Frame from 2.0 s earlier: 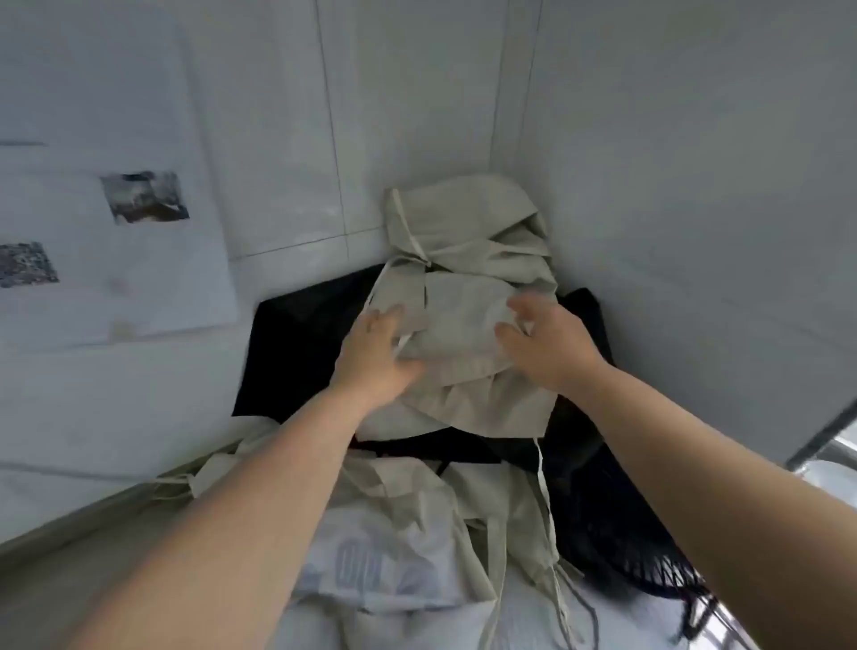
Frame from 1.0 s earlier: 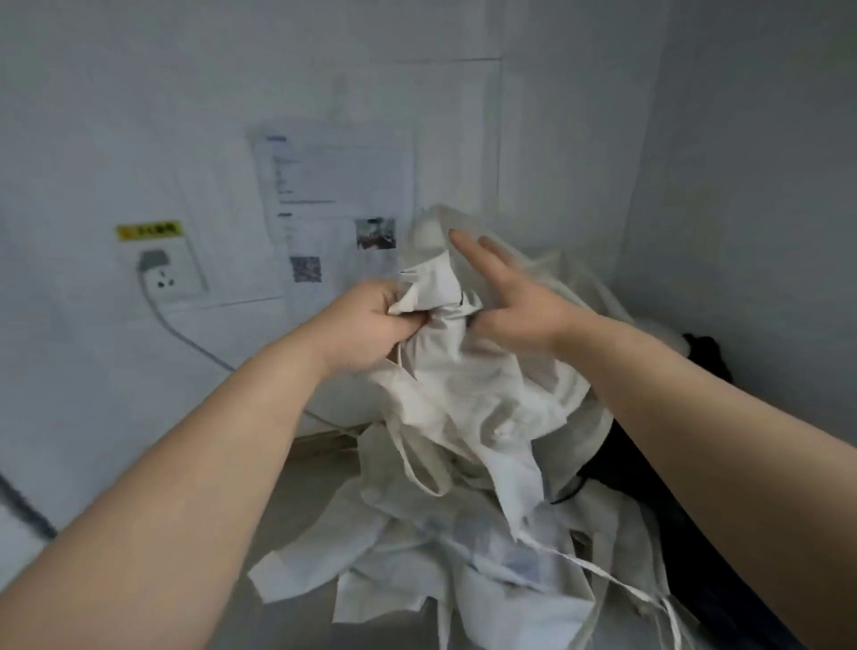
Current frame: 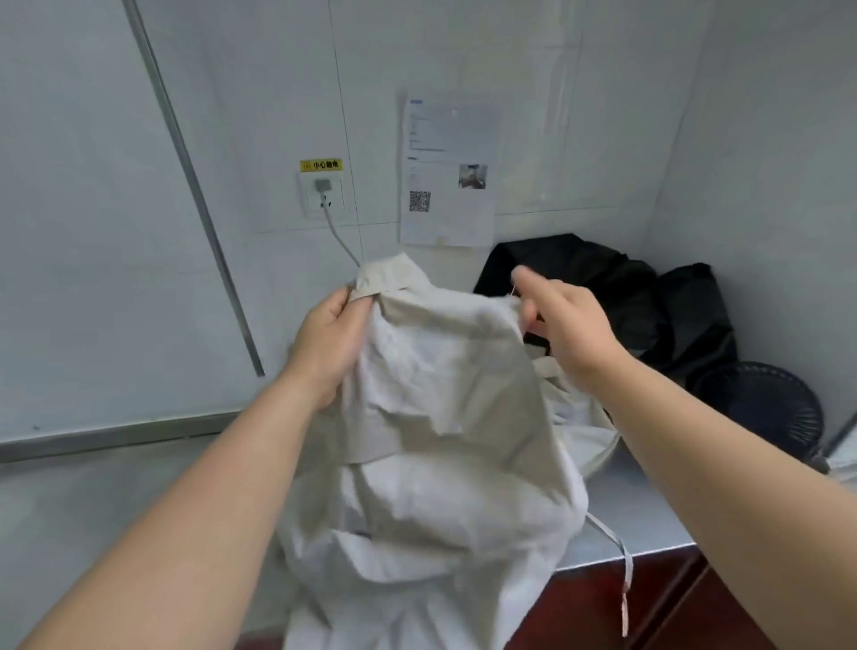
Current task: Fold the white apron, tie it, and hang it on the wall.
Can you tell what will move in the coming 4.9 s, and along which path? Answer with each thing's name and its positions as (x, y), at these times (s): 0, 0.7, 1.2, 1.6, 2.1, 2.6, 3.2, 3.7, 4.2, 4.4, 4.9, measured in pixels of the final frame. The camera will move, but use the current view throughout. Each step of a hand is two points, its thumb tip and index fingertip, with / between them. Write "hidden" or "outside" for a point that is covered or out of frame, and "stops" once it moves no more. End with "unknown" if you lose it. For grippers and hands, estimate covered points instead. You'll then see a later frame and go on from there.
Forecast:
white apron with utensil print: (435, 462) outside outside outside outside outside (454, 598) (385, 428) (375, 436) (376, 455) (369, 469)
left hand: (375, 282)/(389, 300) (343, 508)/(355, 504) (352, 573)/(372, 572) (328, 544)/(345, 519) (259, 563)/(264, 505) (285, 543)/(301, 588) (271, 429)/(297, 370) (303, 331)/(312, 310) (329, 383)/(321, 375) (324, 424)/(314, 427) (310, 440)/(308, 424)
right hand: (502, 270)/(523, 323) (490, 598)/(481, 580) (566, 464)/(558, 465) (607, 459)/(631, 490) (620, 466)/(662, 515) (636, 470)/(619, 474) (545, 379)/(511, 362) (430, 301)/(429, 300) (379, 362)/(387, 343) (370, 410)/(374, 398) (371, 436)/(369, 420)

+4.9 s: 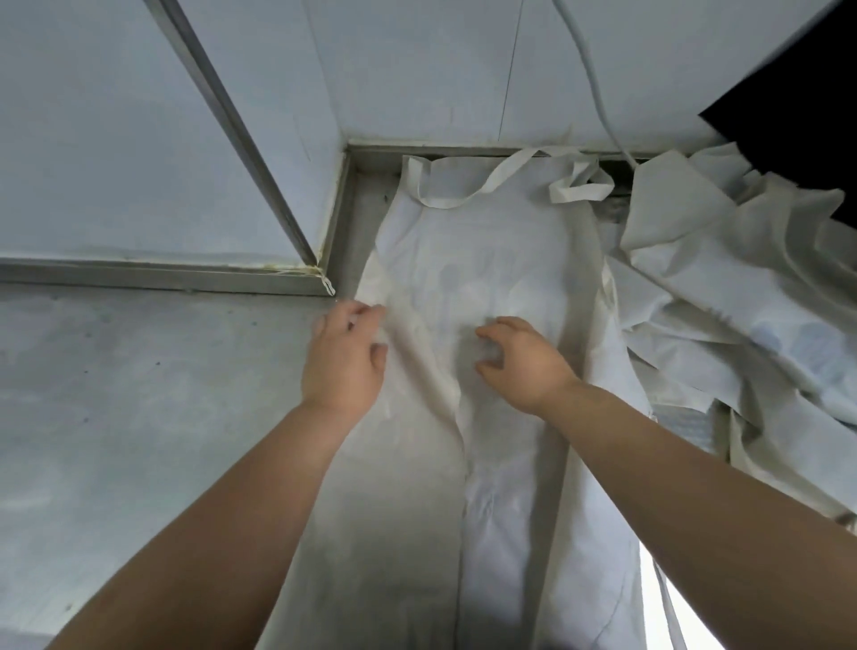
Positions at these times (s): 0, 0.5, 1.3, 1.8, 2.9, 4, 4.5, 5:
white apron with utensil print: (471, 422) (499, 427) (476, 419) (478, 420) (472, 419) (481, 388) (479, 405) (480, 437)
left hand: (376, 345)/(374, 312) (471, 381)/(441, 342) (445, 361)/(447, 358) (464, 379)/(462, 369) (305, 318)/(298, 314) (473, 350)/(462, 301) (451, 358)/(452, 336) (420, 551)/(421, 499)
right hand: (479, 361)/(475, 322) (598, 387)/(640, 351) (457, 389)/(453, 360) (534, 324)/(549, 331) (517, 425)/(540, 362) (517, 300)/(525, 283) (512, 365)/(531, 402) (519, 547)/(547, 493)

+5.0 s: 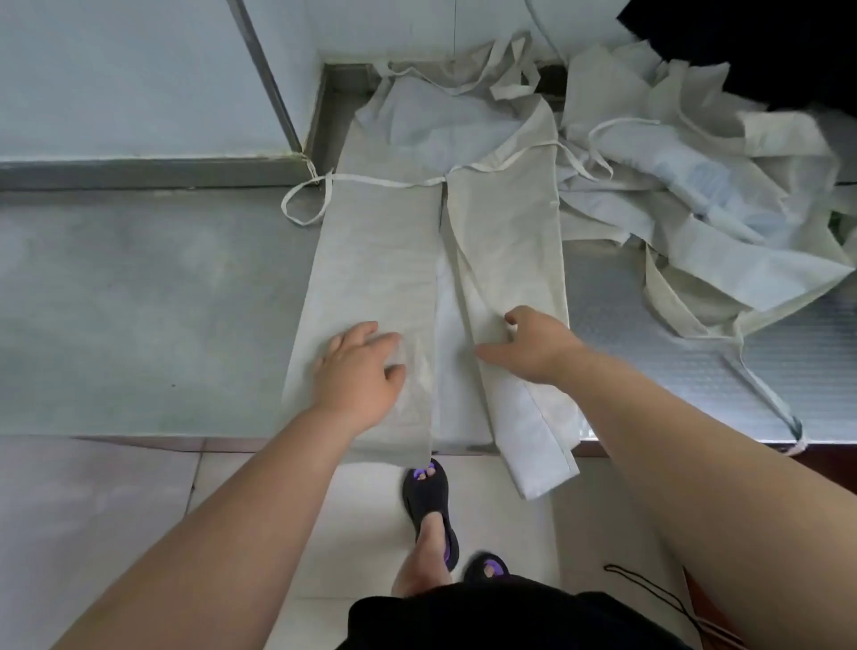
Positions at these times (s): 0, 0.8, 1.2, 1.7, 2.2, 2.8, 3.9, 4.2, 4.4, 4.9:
white apron with utensil print: (442, 261) (436, 280) (430, 265) (431, 269) (432, 264) (433, 240) (431, 210) (429, 212) (429, 209) (426, 195)
left hand: (399, 358)/(399, 327) (348, 378)/(347, 348) (389, 346)/(358, 297) (400, 463)/(397, 367) (375, 387)/(370, 394) (376, 361)/(352, 335) (340, 308)/(328, 320) (331, 307)/(320, 306) (318, 307)/(329, 275) (361, 328)/(378, 294)
right hand: (476, 338)/(501, 312) (493, 405)/(495, 369) (454, 351)/(476, 309) (458, 470)/(464, 363) (504, 401)/(514, 412) (500, 352)/(518, 324) (497, 317)/(518, 320) (541, 301)/(539, 296) (548, 312)/(547, 280) (458, 299)/(478, 302)

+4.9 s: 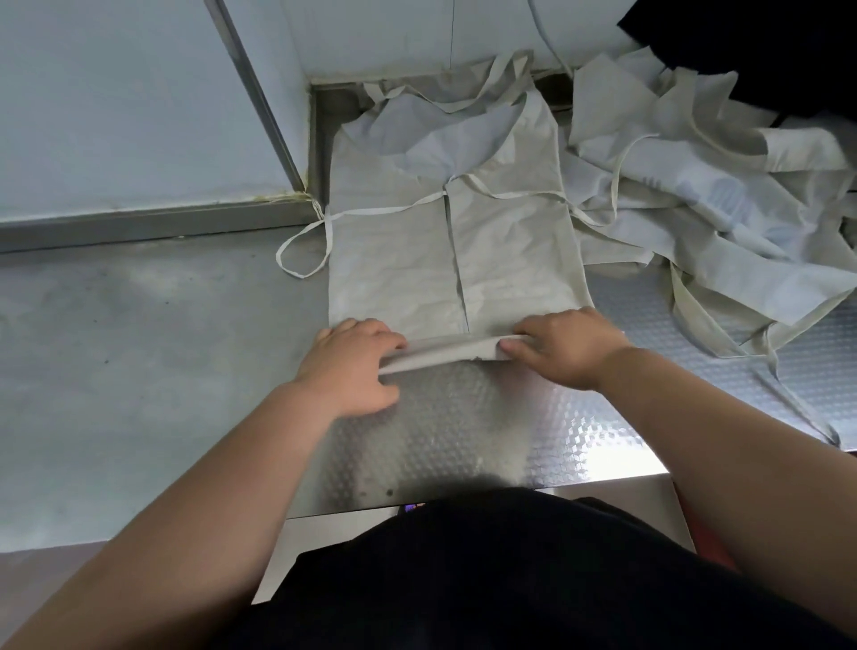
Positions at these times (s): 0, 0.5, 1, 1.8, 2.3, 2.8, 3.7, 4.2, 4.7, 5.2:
white apron with utensil print: (453, 235) (449, 215) (450, 215) (447, 193) (447, 191) (449, 231) (464, 273) stops
left hand: (399, 382)/(407, 339) (346, 316)/(343, 322) (386, 326)/(383, 312) (354, 264)/(329, 264) (423, 307)/(395, 258) (393, 303)/(365, 322) (423, 391)/(418, 343) (425, 377)/(402, 305) (397, 344)/(369, 298) (285, 328)/(270, 318)
right hand: (499, 344)/(513, 338) (546, 299)/(558, 292) (508, 338)/(506, 285) (547, 260)/(554, 248) (492, 293)/(490, 251) (505, 293)/(533, 293) (511, 336)/(531, 332) (607, 316)/(616, 307) (496, 339)/(489, 307) (500, 338)/(493, 307)

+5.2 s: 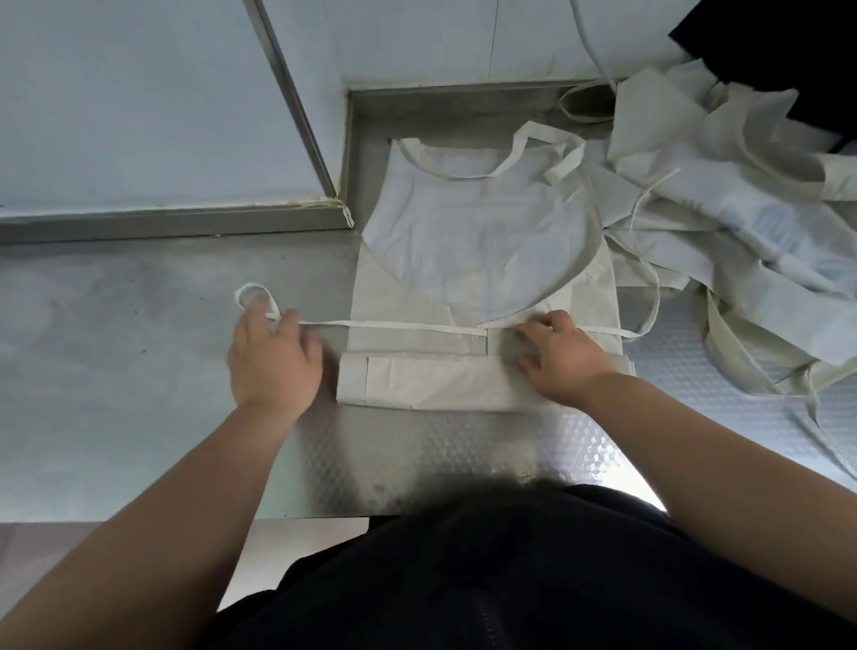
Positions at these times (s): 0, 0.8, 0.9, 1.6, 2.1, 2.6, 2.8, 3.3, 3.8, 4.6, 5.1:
white apron with utensil print: (485, 288) (486, 264) (487, 264) (486, 279) (481, 292) (490, 306) (489, 310) (490, 317) (504, 325) (504, 329) (496, 337)
left hand: (308, 331)/(294, 320) (404, 320)/(399, 327) (396, 308)/(391, 310) (417, 331)/(391, 347) (439, 373)/(422, 343) (416, 324)/(403, 317) (412, 345)/(430, 320) (442, 369)/(434, 333) (434, 313)/(422, 305) (448, 304)/(443, 277) (401, 259)/(383, 224)
right hand: (520, 355)/(515, 323) (559, 326)/(561, 316) (565, 319)/(556, 303) (543, 329)/(556, 327) (517, 383)/(525, 325) (550, 328)/(552, 308) (538, 352)/(531, 308) (539, 351)/(542, 326) (581, 329)/(559, 309) (569, 353)/(571, 320) (526, 388)/(531, 321)

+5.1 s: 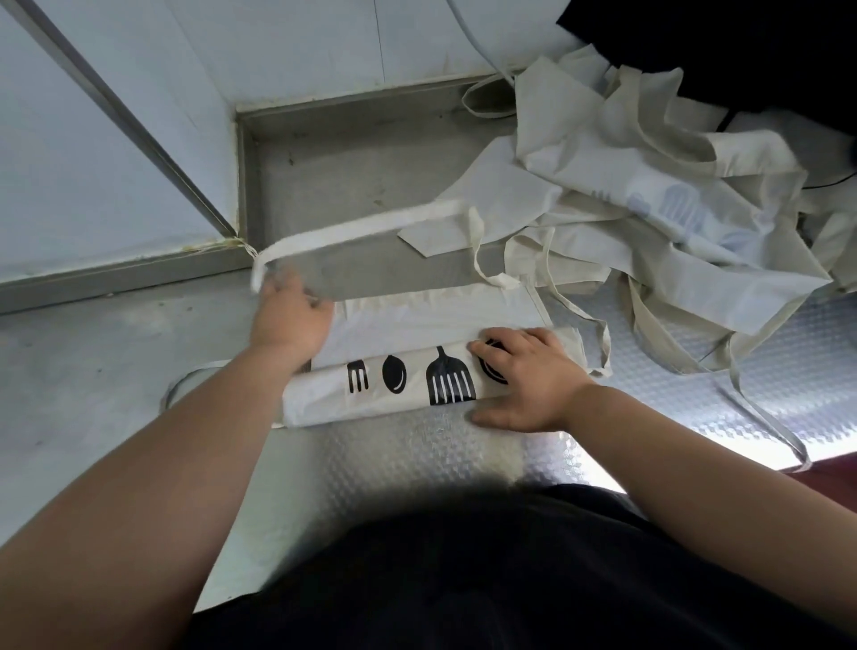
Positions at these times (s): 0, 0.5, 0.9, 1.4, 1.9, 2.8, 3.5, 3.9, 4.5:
white apron with utensil print: (431, 359) (428, 349) (429, 330) (435, 315) (420, 333) (393, 375) (435, 373) (432, 367) (397, 376)
left hand: (320, 292)/(296, 257) (364, 392)/(385, 350) (364, 312)/(341, 317) (359, 295)/(334, 300) (382, 348)/(362, 304) (304, 383)/(268, 352) (348, 404)/(355, 372) (352, 404)/(360, 366) (385, 398)/(381, 377)
right hand: (466, 409)/(464, 336) (471, 364)/(485, 343) (494, 308)/(499, 305) (510, 289)/(493, 271) (455, 337)/(464, 294) (424, 385)/(426, 336) (476, 356)/(532, 337) (472, 351)/(501, 356) (401, 381)/(416, 380)

